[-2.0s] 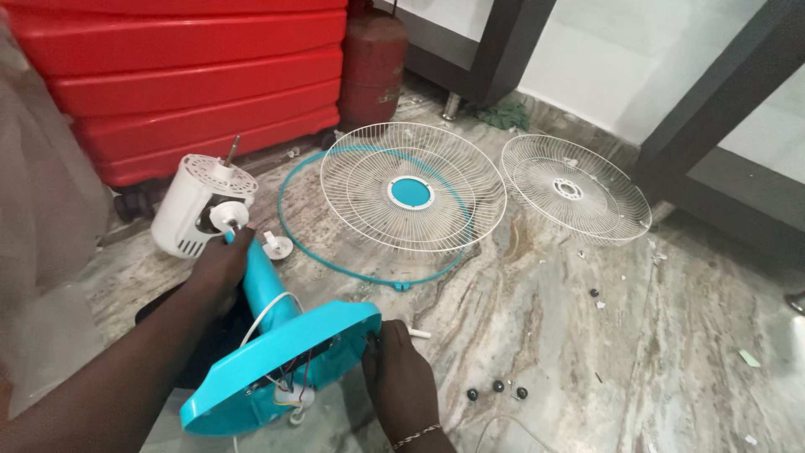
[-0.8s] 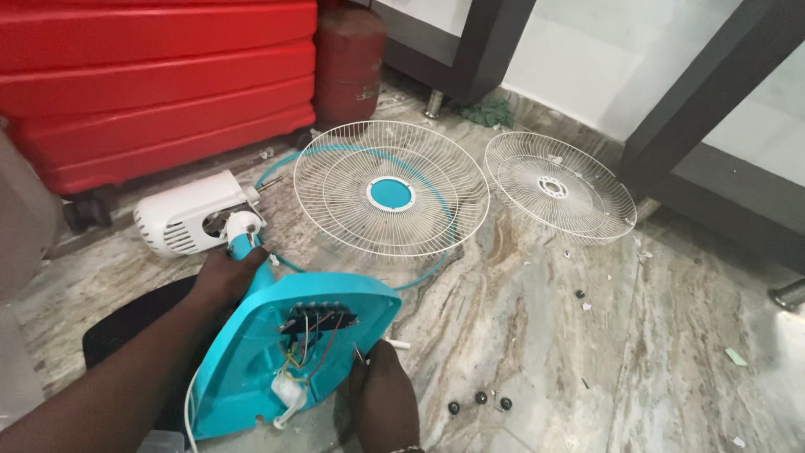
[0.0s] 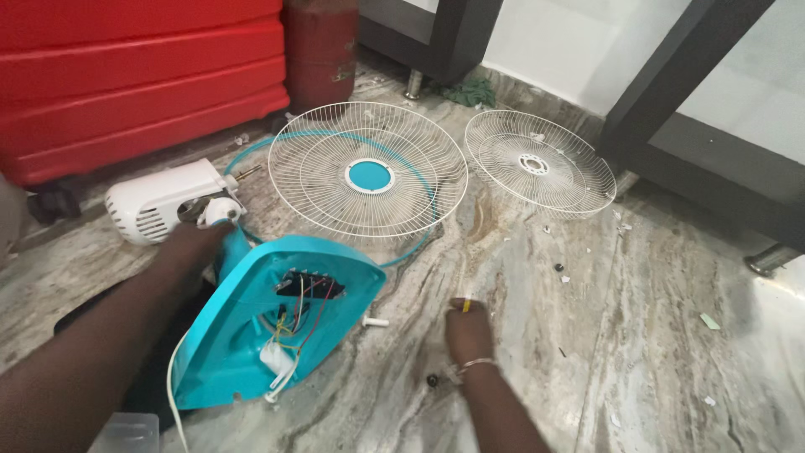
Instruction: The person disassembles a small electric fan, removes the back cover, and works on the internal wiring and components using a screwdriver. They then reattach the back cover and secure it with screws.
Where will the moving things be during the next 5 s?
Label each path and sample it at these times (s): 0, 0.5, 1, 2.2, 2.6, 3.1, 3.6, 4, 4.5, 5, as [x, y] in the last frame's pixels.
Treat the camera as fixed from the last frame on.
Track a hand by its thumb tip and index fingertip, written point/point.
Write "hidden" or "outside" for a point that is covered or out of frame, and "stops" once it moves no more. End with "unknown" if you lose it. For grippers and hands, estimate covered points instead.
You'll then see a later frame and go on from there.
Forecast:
yellow screwdriver: [467, 305] [503, 362] [545, 327] [560, 244] [575, 275] [568, 295] [553, 333] [539, 369] [536, 365] [532, 364]
small black rubber foot: [558, 267] [558, 267] [558, 267] hidden [548, 284] [525, 297] [498, 331] [474, 355] stops
left hand: [232, 227]/[221, 243] [350, 220]/[350, 195] [452, 391]/[438, 326] [467, 345]/[443, 296] [471, 332]/[442, 296] [474, 332]/[444, 294] [459, 315]/[444, 296] [442, 383]/[448, 356] [449, 372]/[448, 364] [441, 363]/[440, 364]
right hand: [453, 306]/[452, 308] [501, 382]/[493, 375] [521, 344]/[525, 337] [549, 264]/[548, 258] [556, 300]/[557, 290] [543, 319]/[542, 306] [516, 356]/[512, 337] [497, 384]/[494, 360] stops

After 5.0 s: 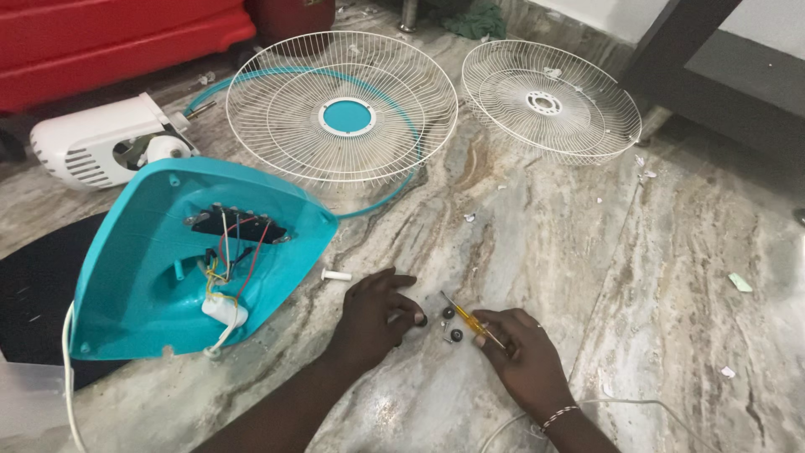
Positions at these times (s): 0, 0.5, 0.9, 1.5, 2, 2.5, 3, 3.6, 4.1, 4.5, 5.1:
yellow screwdriver: [470, 321] [473, 319] [474, 327] [454, 307] [464, 314] [462, 314] [467, 334] stops
small black rubber foot: hidden hidden hidden hidden [396, 332] [394, 327] [395, 331] [377, 287] [354, 289] [356, 297] [352, 296]
left hand: [414, 319]/[415, 320] [419, 321]/[411, 315] [407, 320]/[412, 305] [412, 308]/[414, 308] [387, 352]/[393, 329] [401, 347]/[398, 317] [400, 345]/[398, 328] [367, 284]/[376, 281] [336, 290]/[344, 282] [342, 307]/[346, 294] [336, 307]/[344, 298]
right hand: [476, 342]/[475, 314] [479, 338]/[479, 307] [476, 348]/[481, 296] [458, 339]/[456, 322] [473, 357]/[474, 333] [465, 355]/[465, 326] [435, 355]/[429, 341] [392, 286]/[392, 292] [361, 289]/[359, 291] stops

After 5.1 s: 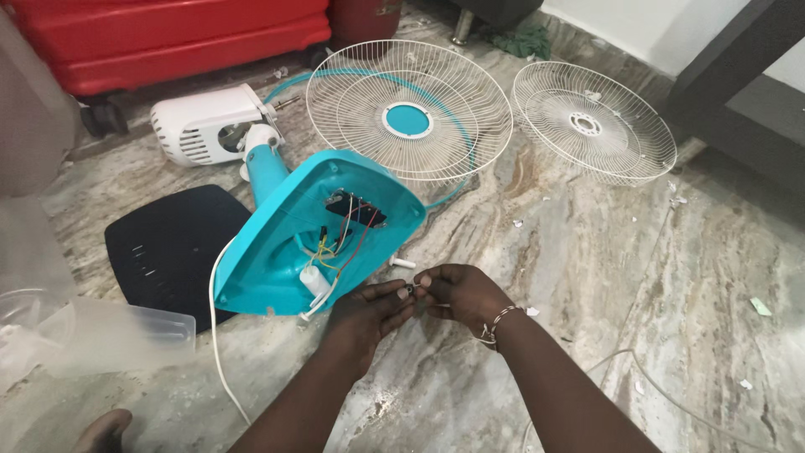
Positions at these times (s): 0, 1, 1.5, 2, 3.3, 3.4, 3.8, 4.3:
small black rubber foot: [411, 287] [424, 292] hidden hidden hidden hidden hidden [449, 317]
left hand: [399, 294]/[403, 288] [417, 292]/[423, 285] [416, 287]/[425, 285] [431, 295]/[426, 299] [377, 330]/[387, 325] [359, 343]/[368, 334] [282, 368]/[294, 350] [199, 283]/[195, 272]
right hand: [424, 280]/[418, 283] [423, 284]/[424, 287] [429, 277]/[424, 279] [438, 304]/[435, 290] [395, 328]/[397, 321] [375, 336]/[381, 330] [372, 345]/[383, 328] [450, 288]/[449, 273]

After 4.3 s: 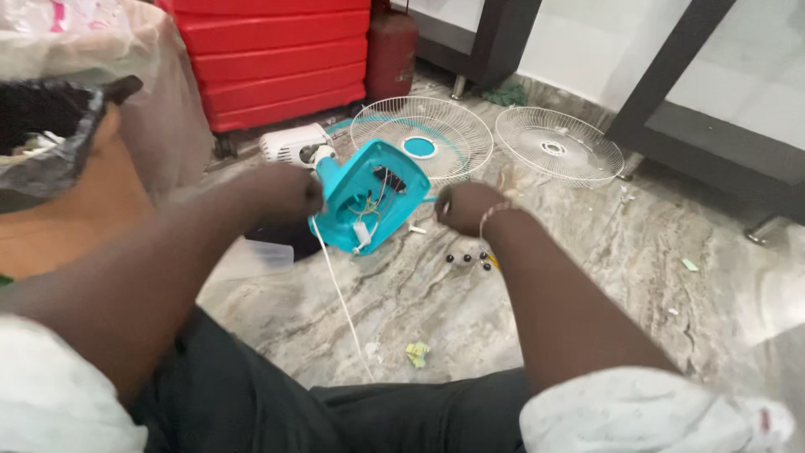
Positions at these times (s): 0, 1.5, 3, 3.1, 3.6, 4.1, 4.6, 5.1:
left hand: [313, 205]/[308, 205] [317, 301]/[297, 303] [344, 209]/[350, 199] [343, 214]/[351, 203] [343, 226]/[347, 216] [345, 224]/[353, 211] [347, 226]/[344, 213] [347, 221]/[338, 219]
right hand: [441, 213]/[441, 211] [441, 378]/[448, 381] [388, 222]/[383, 224] [389, 230]/[382, 232] [386, 235]/[383, 240] [358, 241]/[366, 245] [356, 225]/[360, 228] [365, 205]/[364, 210]

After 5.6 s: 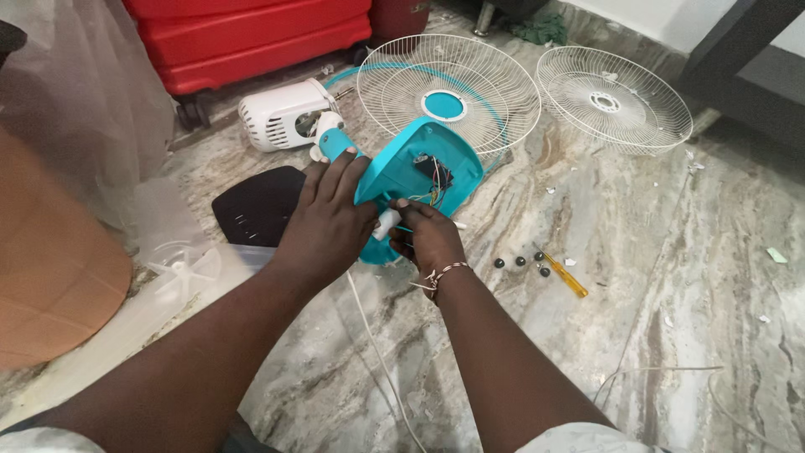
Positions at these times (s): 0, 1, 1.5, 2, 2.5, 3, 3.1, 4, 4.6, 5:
teal table fan body with white motor: [400, 176] [399, 175] [397, 174] [398, 171] [382, 174] stops
small black rubber foot: [498, 263] [498, 263] [498, 263] [498, 263] [498, 263] [498, 263] [498, 263] [498, 263] [498, 258] [465, 250]
white cylindrical capacitor: [386, 224] [395, 216] [394, 209] [399, 204] [376, 204] [371, 204] [371, 204] [378, 197] stops
left hand: [372, 228]/[365, 219] [374, 229]/[370, 210] [374, 231]/[375, 205] [382, 219]/[379, 208] [363, 215]/[355, 207] [360, 217]/[355, 207] [360, 217]/[353, 208] [366, 210]/[360, 200] stops
right hand: [401, 201]/[393, 204] [423, 211]/[412, 206] [420, 206]/[409, 199] [420, 206]/[408, 198] [431, 235]/[421, 221] [443, 241]/[442, 230] [445, 238]/[442, 225] [425, 244]/[422, 240] [477, 271]/[486, 266] [453, 283]/[450, 284]

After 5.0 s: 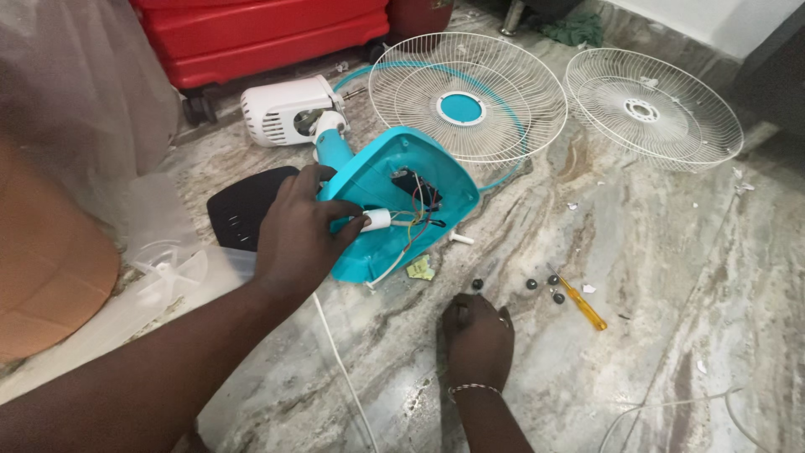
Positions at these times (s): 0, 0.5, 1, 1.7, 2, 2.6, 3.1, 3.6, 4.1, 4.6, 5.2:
small black rubber foot: [478, 284] [478, 284] [462, 267] [440, 292] [440, 292] [440, 292] [440, 292] [440, 292] [440, 292] [440, 292] hidden
small metal screw: hidden hidden hidden hidden hidden hidden hidden hidden hidden [457, 272] [406, 235]
right hand: [458, 307]/[454, 307] [495, 287]/[497, 278] [468, 280]/[475, 276] [475, 287]/[476, 279] [483, 288]/[483, 274] [478, 289]/[479, 277] [469, 286]/[466, 275] [458, 288]/[458, 278] [456, 293]/[451, 283] [456, 274]/[457, 269] [408, 244]/[411, 232]

